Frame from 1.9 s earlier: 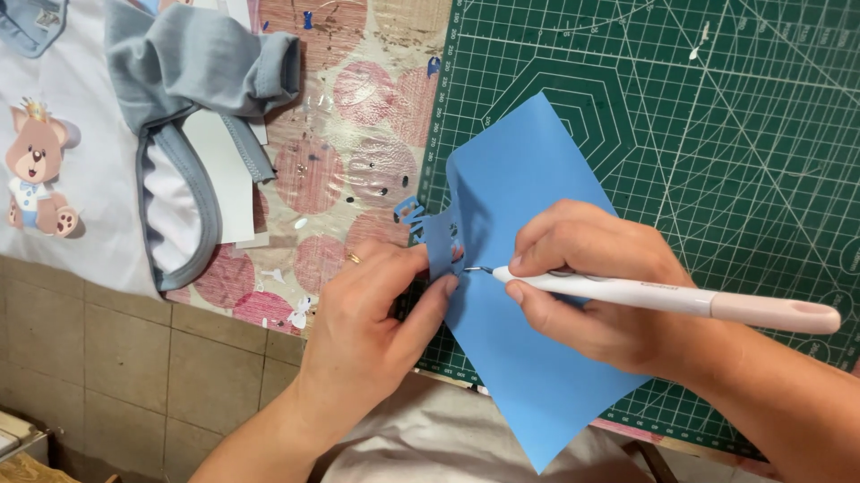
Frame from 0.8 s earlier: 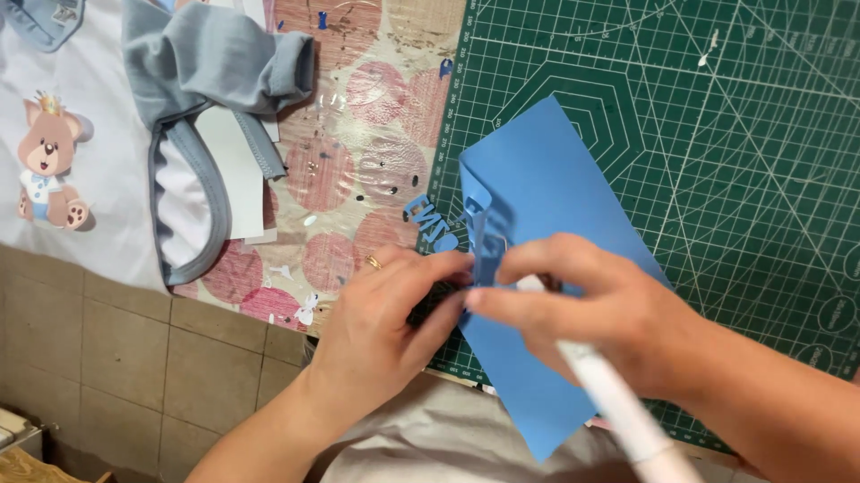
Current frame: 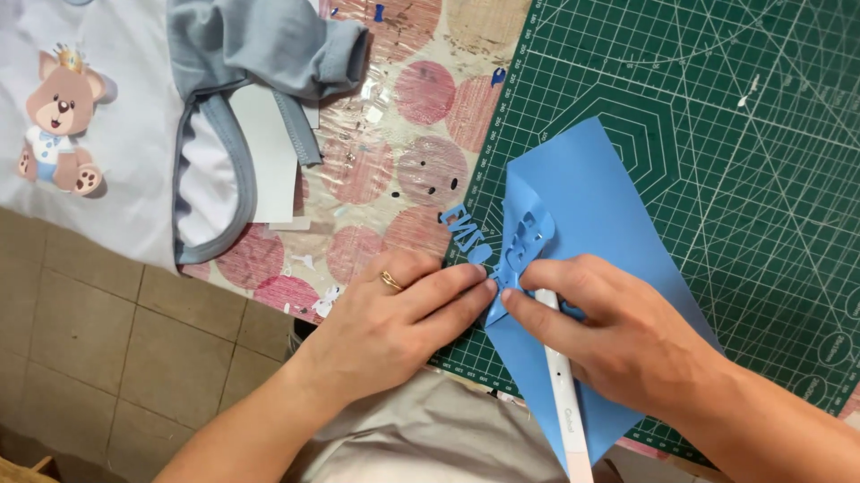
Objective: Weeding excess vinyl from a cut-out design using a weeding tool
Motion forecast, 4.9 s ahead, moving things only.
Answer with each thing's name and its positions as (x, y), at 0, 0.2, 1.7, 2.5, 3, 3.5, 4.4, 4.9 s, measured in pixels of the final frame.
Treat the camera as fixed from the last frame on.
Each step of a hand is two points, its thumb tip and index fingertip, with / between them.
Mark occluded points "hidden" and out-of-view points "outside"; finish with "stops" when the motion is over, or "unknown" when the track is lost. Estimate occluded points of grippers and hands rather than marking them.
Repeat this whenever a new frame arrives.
white and pink weeding tool: (563, 382) (564, 386) (583, 389) (573, 400) (573, 400) (592, 395) (610, 390) (614, 392)
left hand: (467, 309)/(488, 287) (465, 314)/(494, 292) (463, 310)/(482, 292) (461, 326)/(477, 320) (451, 341)/(489, 323) stops
right hand: (534, 313)/(509, 300) (532, 322)/(505, 298) (539, 320)/(535, 320) (533, 345)/(491, 322) (538, 350)/(506, 323) (544, 337)/(523, 323) (568, 339)/(542, 321) (570, 346)/(546, 325)

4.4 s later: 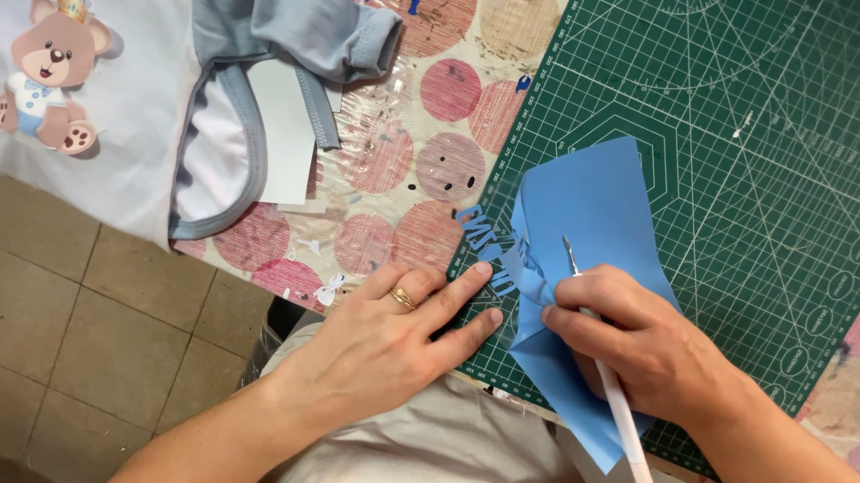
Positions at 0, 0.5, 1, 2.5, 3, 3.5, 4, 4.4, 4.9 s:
blue vinyl sheet: (591, 295) (593, 298) (581, 297) (563, 293) (561, 292) (570, 297) stops
white and pink weeding tool: (611, 386) (615, 388) (733, 369) (681, 300) (674, 309) (671, 313) (693, 297) stops
left hand: (462, 335)/(493, 317) (461, 334)/(493, 317) (517, 324)/(490, 305) (477, 276)/(454, 280) (478, 277)/(456, 275) (499, 284)/(480, 283) (462, 291)/(483, 280) (479, 291)/(492, 281) (508, 305)/(476, 290)
right hand: (574, 337)/(548, 319) (576, 343)/(552, 323) (632, 313)/(646, 294) (554, 296)/(559, 284) (548, 300)/(550, 284) (549, 303)/(549, 285) (562, 292)/(566, 282) stops

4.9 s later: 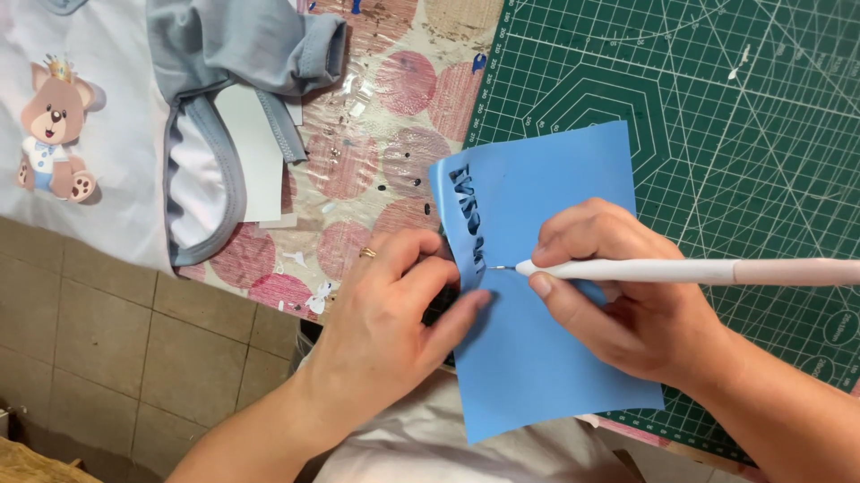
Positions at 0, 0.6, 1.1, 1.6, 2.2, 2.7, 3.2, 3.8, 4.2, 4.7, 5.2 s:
blue vinyl sheet: (548, 282) (554, 283) (553, 282) (547, 286) (546, 294) (545, 289) (525, 260) (538, 285) stops
white and pink weeding tool: (679, 271) (679, 275) (704, 308) (541, 346) (550, 359) (569, 370) (687, 339) (685, 323) (670, 326) (662, 316) (643, 317)
left hand: (484, 297)/(452, 284) (490, 296)/(478, 289) (491, 321)/(492, 297) (475, 324)/(486, 291) (478, 330)/(482, 294) (467, 327)/(484, 294) (455, 296)/(448, 281) (471, 286)/(450, 275) (451, 276)/(445, 235) (445, 287)/(458, 262) (444, 283)/(454, 255)
right hand: (538, 275)/(540, 264) (538, 278)/(541, 264) (555, 280)/(553, 268) (519, 295)/(505, 293) (524, 302)/(514, 300) (528, 310)/(499, 287) (561, 291)/(565, 279) (545, 301)/(556, 287) (533, 304)/(540, 292) (531, 301)/(527, 289) (524, 309)/(518, 289)

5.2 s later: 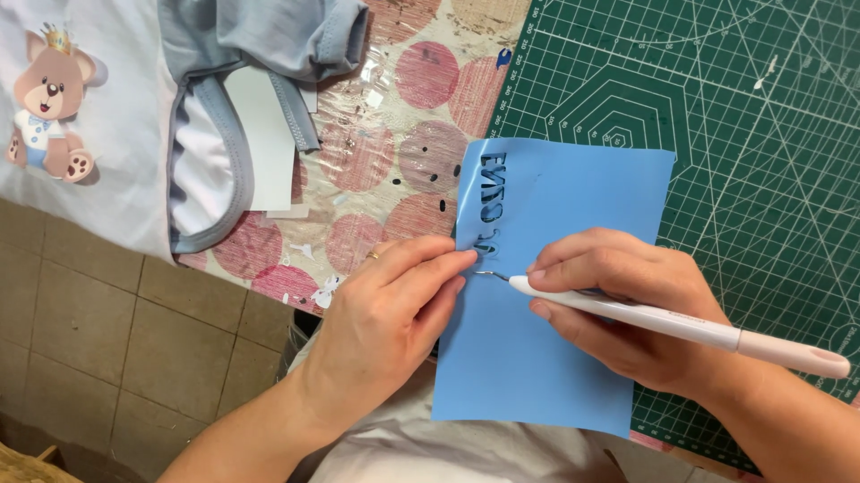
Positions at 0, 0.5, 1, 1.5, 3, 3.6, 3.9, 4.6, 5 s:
white and pink weeding tool: (665, 322) (659, 338) (660, 339) (683, 332) (672, 345) (676, 343) (675, 343) (647, 352) (637, 361)
left hand: (458, 280)/(470, 252) (463, 285)/(482, 258) (467, 280)/(488, 253) (455, 273)/(470, 245) (466, 281)/(484, 245) (460, 275)/(483, 242) (460, 273)/(481, 239) (461, 276)/(479, 238) (471, 280)/(492, 247)
right hand: (541, 309)/(536, 289) (538, 314)/(533, 298) (540, 312)/(535, 297) (552, 305)/(552, 293) (548, 308)/(544, 297) (549, 312)/(544, 296) (547, 309)/(542, 292) (531, 312)/(523, 301) (534, 316)/(524, 310)

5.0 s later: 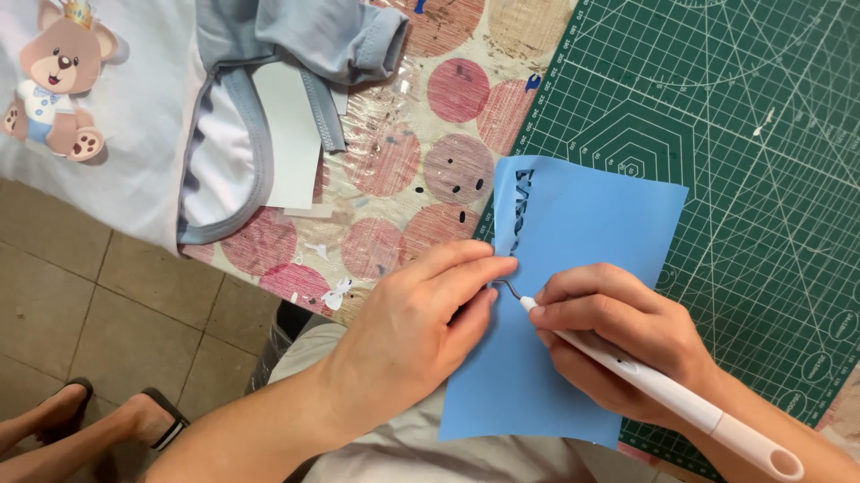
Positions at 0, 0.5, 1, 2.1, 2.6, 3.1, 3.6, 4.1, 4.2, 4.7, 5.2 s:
blue vinyl sheet: (562, 301) (567, 301) (564, 302) (566, 300) (555, 295) (545, 302) (549, 300) (542, 294) (544, 291) (556, 294) (564, 291)
white and pink weeding tool: (648, 380) (650, 388) (674, 386) (662, 378) (604, 419) (523, 338) (531, 340) (552, 362) (695, 384) (704, 336) (702, 340)
left hand: (490, 294)/(512, 263) (463, 305)/(522, 259) (496, 316)/(520, 271) (478, 304)/(507, 280) (466, 301)/(483, 296) (453, 291)/(466, 294) (461, 291)/(469, 288) (465, 306)/(482, 287) (474, 300)/(473, 289) (488, 303)/(493, 285) (485, 297)/(492, 282)
right hand: (550, 331)/(541, 326) (554, 337)/(538, 326) (558, 328)/(555, 319) (549, 328)/(550, 316) (572, 379)/(541, 332) (525, 313)/(494, 283) (531, 305)/(503, 285) (548, 335)/(519, 289) (635, 316)/(615, 273) (581, 303)/(593, 300) (566, 302)/(582, 298)

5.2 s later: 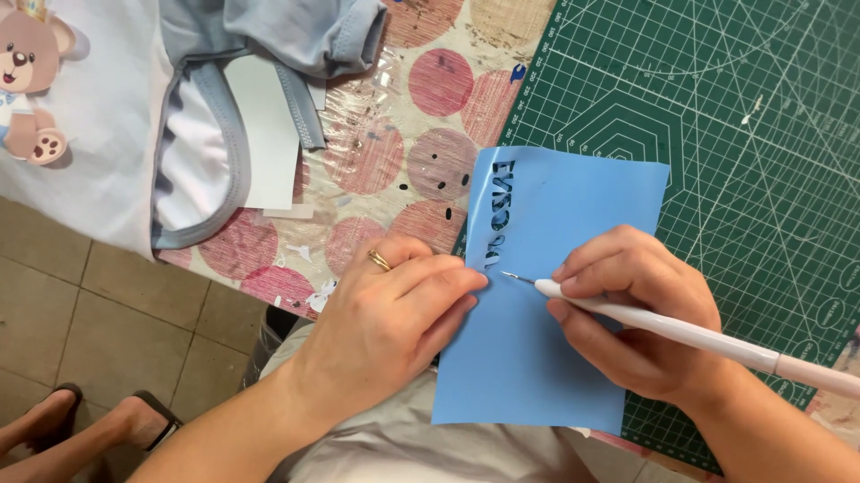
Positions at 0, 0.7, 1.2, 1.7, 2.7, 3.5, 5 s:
blue vinyl sheet: (552, 288) (554, 289) (552, 288) (552, 288) (552, 289) (555, 296) (568, 310)
white and pink weeding tool: (692, 335) (693, 344) (682, 349) (675, 349) (669, 348) (657, 384) (578, 383)
left hand: (472, 296)/(479, 281) (467, 298)/(484, 262) (468, 298)/(478, 252) (466, 293)/(480, 250) (468, 292)/(483, 249) (470, 305)/(471, 279) (450, 301)/(451, 294)
right hand: (555, 300)/(571, 295) (553, 312)/(568, 308) (547, 313)/(558, 307) (542, 312)/(550, 304) (540, 314)/(546, 305) (577, 318)/(561, 307) (536, 330)/(526, 315)

